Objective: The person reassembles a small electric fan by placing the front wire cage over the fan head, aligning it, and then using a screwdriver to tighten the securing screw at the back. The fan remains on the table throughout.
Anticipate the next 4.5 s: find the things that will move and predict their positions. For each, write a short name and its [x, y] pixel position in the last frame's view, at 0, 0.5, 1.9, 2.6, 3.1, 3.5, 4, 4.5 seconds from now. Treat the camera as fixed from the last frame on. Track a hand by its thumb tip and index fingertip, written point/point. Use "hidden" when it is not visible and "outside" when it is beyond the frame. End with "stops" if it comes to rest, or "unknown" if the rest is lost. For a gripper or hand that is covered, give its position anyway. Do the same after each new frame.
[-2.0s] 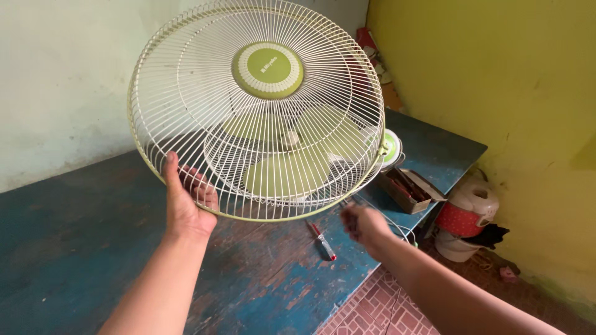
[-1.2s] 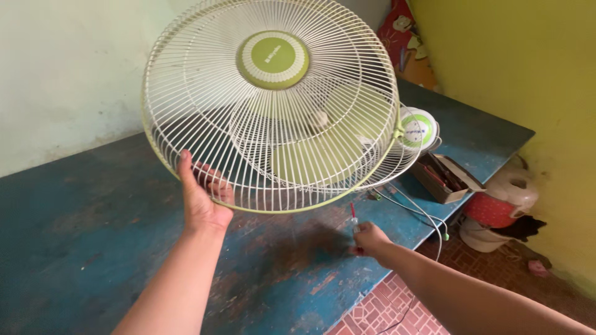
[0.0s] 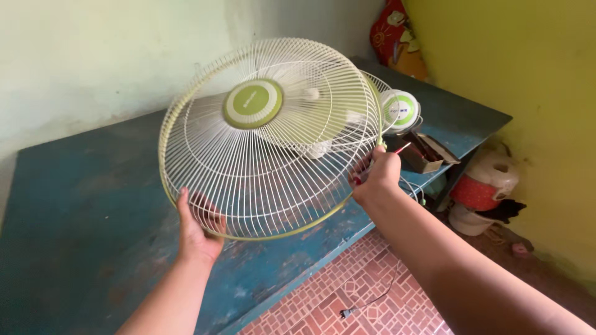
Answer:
white wire front fan cage with green rim: [268, 135] [229, 161] [219, 211] [203, 202] [200, 198] [200, 197] [200, 193] [193, 190]
red screwdriver with clear handle: [384, 160] [351, 159] [292, 169] [263, 169] [259, 162] stops
left hand: [183, 187]/[196, 200] [148, 214]/[114, 236] [288, 112]/[299, 121] [259, 97]/[274, 112] [258, 94]/[264, 109] [259, 94]/[265, 109] [261, 98]/[265, 108] [260, 94]/[262, 105]
right hand: [378, 149]/[373, 157] [342, 145]/[339, 154] [298, 146]/[281, 153] [285, 173]/[296, 166] [280, 164]/[289, 161] [279, 163]/[287, 162] [292, 148]/[291, 150] [292, 152]/[308, 148]

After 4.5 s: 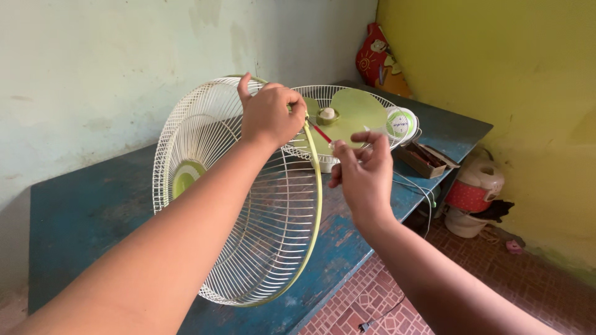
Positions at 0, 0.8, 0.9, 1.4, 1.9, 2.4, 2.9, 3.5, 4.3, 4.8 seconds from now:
right hand: [341, 143]/[350, 141] [345, 154]/[342, 158] [343, 152]/[338, 156] [343, 157]/[340, 160] [333, 163]/[343, 154] [335, 158]/[331, 164] [325, 162]/[334, 157] [331, 157]/[339, 156] [327, 159]/[333, 160] [326, 154]/[329, 159]

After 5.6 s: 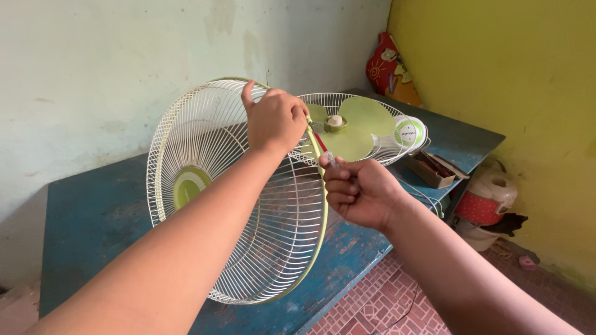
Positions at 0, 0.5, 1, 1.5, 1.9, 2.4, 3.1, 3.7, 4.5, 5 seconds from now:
white wire front fan cage with green rim: [240, 191] [248, 195] [259, 194] [308, 166] [328, 139] [334, 124] stops
red screwdriver with clear handle: [328, 154] [340, 134] [349, 143] [413, 130] [434, 135] [427, 125] [420, 115] [413, 115] [416, 118] [422, 122]
left hand: [293, 104]/[304, 121] [310, 115]/[317, 128] [296, 116]/[311, 109] [265, 110]/[262, 92] [242, 128]/[225, 126] [246, 110]/[239, 131] [268, 114]/[257, 134] [264, 116]/[256, 137] [265, 117]/[256, 136] [278, 115]/[269, 131]
right hand: [338, 163]/[326, 163] [331, 134]/[320, 140] [340, 143]/[329, 153] [406, 126]/[402, 131] [433, 122]/[432, 122] [431, 112]/[429, 117] [413, 118]/[408, 121] [406, 118]/[404, 122] [409, 123]/[406, 128] [413, 125]/[410, 127]

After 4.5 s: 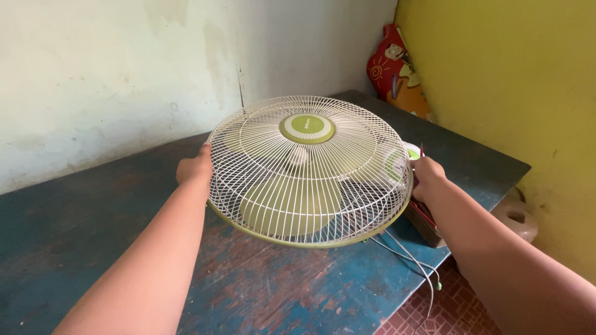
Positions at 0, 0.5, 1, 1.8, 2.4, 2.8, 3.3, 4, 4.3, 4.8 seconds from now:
white wire front fan cage with green rim: [308, 167] [306, 165] [305, 165] [306, 166] [302, 167] [303, 168] [312, 173] [310, 179] [311, 178] [310, 171]
red screwdriver with clear handle: [422, 154] [429, 162] [430, 159] [429, 165] [426, 177] [428, 178] [429, 184] [434, 191] [433, 195] [427, 183]
fan body with green blades and rear cage: [299, 165] [299, 165] [299, 165] [302, 166] [301, 166] [302, 170] [311, 175] [315, 184] [315, 184] [316, 177]
left hand: [207, 144]/[199, 166] [220, 148]/[212, 165] [217, 146]/[211, 164] [220, 147]/[213, 163] [216, 146]/[197, 156] [217, 155]/[204, 164] [238, 156]/[195, 140] [378, 209]/[339, 147] [375, 206]/[336, 145] [367, 190]/[329, 136]
right hand: [411, 161]/[407, 165] [415, 167]/[413, 166] [416, 164]/[415, 163] [418, 172]/[420, 170] [414, 181]/[420, 184] [413, 185]/[420, 182] [417, 196]/[418, 190] [418, 200]/[417, 193] [424, 201]/[418, 196] [420, 186]/[418, 192]

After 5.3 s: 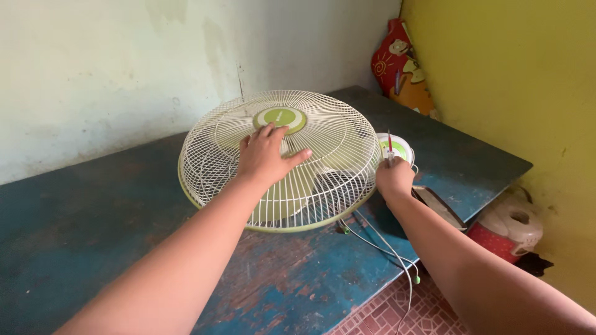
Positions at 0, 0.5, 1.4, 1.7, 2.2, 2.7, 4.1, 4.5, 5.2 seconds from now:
red screwdriver with clear handle: [390, 155] [387, 149] [394, 150] [397, 153] [398, 158] [397, 149] [398, 152] [402, 161] [385, 166]
left hand: [312, 154]/[285, 127] [195, 149]/[186, 173] [204, 148]/[182, 170] [205, 150]/[185, 167] [203, 154]/[183, 170] [198, 147]/[182, 166] [194, 154]/[184, 171] [212, 139]/[178, 128] [359, 166]/[340, 134]

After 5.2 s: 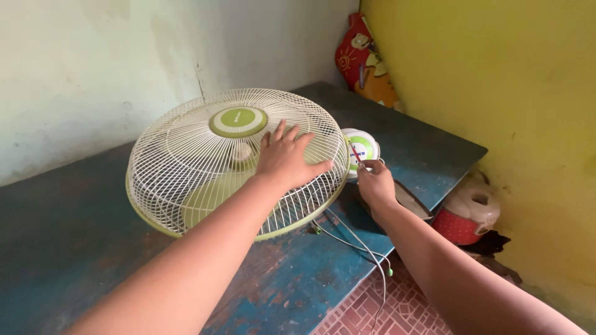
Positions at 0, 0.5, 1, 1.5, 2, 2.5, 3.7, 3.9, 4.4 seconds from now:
left hand: [333, 167]/[312, 134] [333, 167]/[312, 134] [335, 168]/[314, 135] [335, 167]/[314, 134] [336, 168]/[317, 136] [340, 177]/[319, 137] stops

